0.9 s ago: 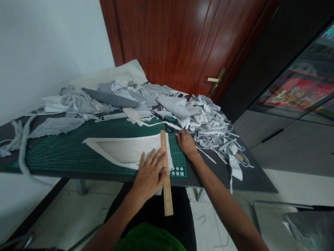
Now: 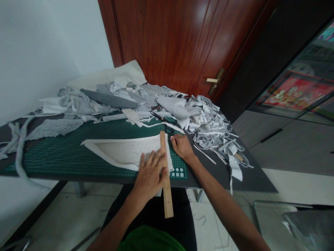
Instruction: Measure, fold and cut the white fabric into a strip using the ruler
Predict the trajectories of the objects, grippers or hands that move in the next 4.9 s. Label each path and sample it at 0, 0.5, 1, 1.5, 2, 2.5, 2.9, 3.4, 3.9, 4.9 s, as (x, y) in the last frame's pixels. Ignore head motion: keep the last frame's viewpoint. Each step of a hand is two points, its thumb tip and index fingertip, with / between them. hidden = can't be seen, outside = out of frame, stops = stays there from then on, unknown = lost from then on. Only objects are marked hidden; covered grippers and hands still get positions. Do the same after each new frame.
pink tailor's chalk: (172, 138) (167, 134) (166, 134) (166, 135) (165, 137) (166, 139) (166, 140) (168, 138) (167, 136) (168, 133)
left hand: (165, 168)/(167, 155) (165, 168)/(167, 155) (166, 168)/(167, 155) (167, 168)/(167, 156) (167, 168)/(167, 156) (166, 168)/(167, 155) (166, 168)/(167, 156) (166, 168)/(167, 155) (165, 169)/(167, 155) (165, 135)/(166, 137)
right hand: (172, 137)/(173, 142) (166, 133)/(167, 137) (166, 133)/(167, 135) (166, 133)/(166, 136) (165, 135)/(166, 139) (166, 138)/(166, 142) (166, 140)/(166, 144) (168, 136)/(168, 142) (166, 136)/(168, 140) (168, 132)/(168, 136)

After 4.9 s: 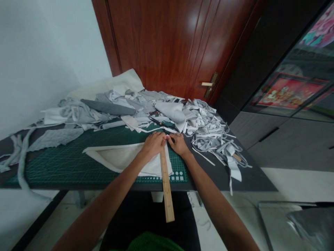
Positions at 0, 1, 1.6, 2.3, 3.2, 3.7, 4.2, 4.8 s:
pink tailor's chalk: (167, 137) (165, 140) (164, 143) (162, 142) (162, 143) (164, 156) (167, 175) (166, 149)
left hand: (164, 140)/(165, 142) (162, 141)/(164, 139) (158, 142)/(161, 139) stops
right hand: (167, 137)/(167, 141) (165, 140)/(165, 143) (163, 141)/(165, 144) (161, 140)/(164, 143) (161, 142)/(163, 145) (164, 156)/(165, 159) (166, 173)/(168, 179) (166, 151)/(167, 155)

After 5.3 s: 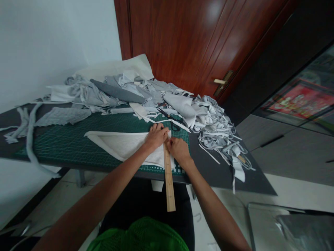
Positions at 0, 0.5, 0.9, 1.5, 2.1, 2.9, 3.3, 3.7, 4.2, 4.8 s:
wooden ruler: (169, 171) (168, 170) (168, 172) (170, 178) (171, 180) (171, 178) (171, 178) (174, 179) stops
pink tailor's chalk: (169, 141) (172, 171) (190, 138) (199, 137) stops
black scissors: (171, 121) (171, 121) (171, 121) (170, 116) (171, 117) (190, 137) (225, 159) (208, 204) (194, 204) (188, 199)
left hand: (166, 133)/(168, 133) (166, 133)/(167, 134) (165, 132)/(167, 128) (163, 134)/(165, 131) (163, 130)/(164, 132) (163, 130)/(164, 131) (163, 131)/(165, 131) (179, 150)/(181, 153) (178, 166)/(172, 167) (180, 165)/(174, 165)
right hand: (169, 140)/(171, 144) (174, 170)/(175, 178) (190, 137)/(192, 145) (177, 123)/(175, 124) (176, 126)/(178, 124) (196, 146)/(199, 147) (224, 172)/(223, 173) (217, 248)/(202, 222) (189, 245)/(191, 232) (193, 235)/(194, 216)

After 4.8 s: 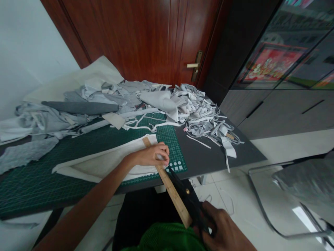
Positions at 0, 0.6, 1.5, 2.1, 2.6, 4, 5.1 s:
black scissors: (188, 195) (179, 186) (179, 188) (179, 193) (178, 193) (174, 191) (172, 188)
left hand: (170, 166)/(166, 167) (171, 167)/(166, 166) (173, 166)/(167, 167) (172, 166)/(168, 168) (172, 169)/(170, 167) (174, 164)/(172, 165) (176, 162)/(175, 160)
right hand: (200, 228)/(199, 208) (184, 214)/(188, 211) (185, 208)/(185, 211) (183, 206)/(189, 212) (183, 206)/(190, 211) (177, 200)/(185, 203) (174, 196)/(182, 200)

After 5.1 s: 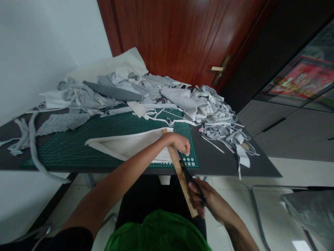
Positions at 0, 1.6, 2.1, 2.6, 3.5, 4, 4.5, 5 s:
black scissors: (189, 176) (188, 174) (188, 171) (186, 170) (185, 164) (185, 160) stops
right hand: (189, 183)/(192, 190) (188, 181)/(192, 189) (187, 175)/(191, 185) (186, 177)/(189, 186) (186, 168)/(188, 178) (185, 164)/(189, 174) (185, 161)/(188, 172) (185, 162)/(186, 171)

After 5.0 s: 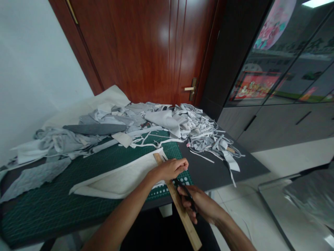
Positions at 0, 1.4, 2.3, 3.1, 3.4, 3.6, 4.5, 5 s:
folded white fabric: (122, 179) (127, 175) (127, 175) stops
left hand: (187, 168)/(185, 171) (188, 165)/(185, 167) (189, 163)/(185, 165) (188, 162)/(184, 165) (190, 163)/(186, 167) (189, 164)/(186, 166) (191, 164)/(187, 167) (191, 166)/(188, 169)

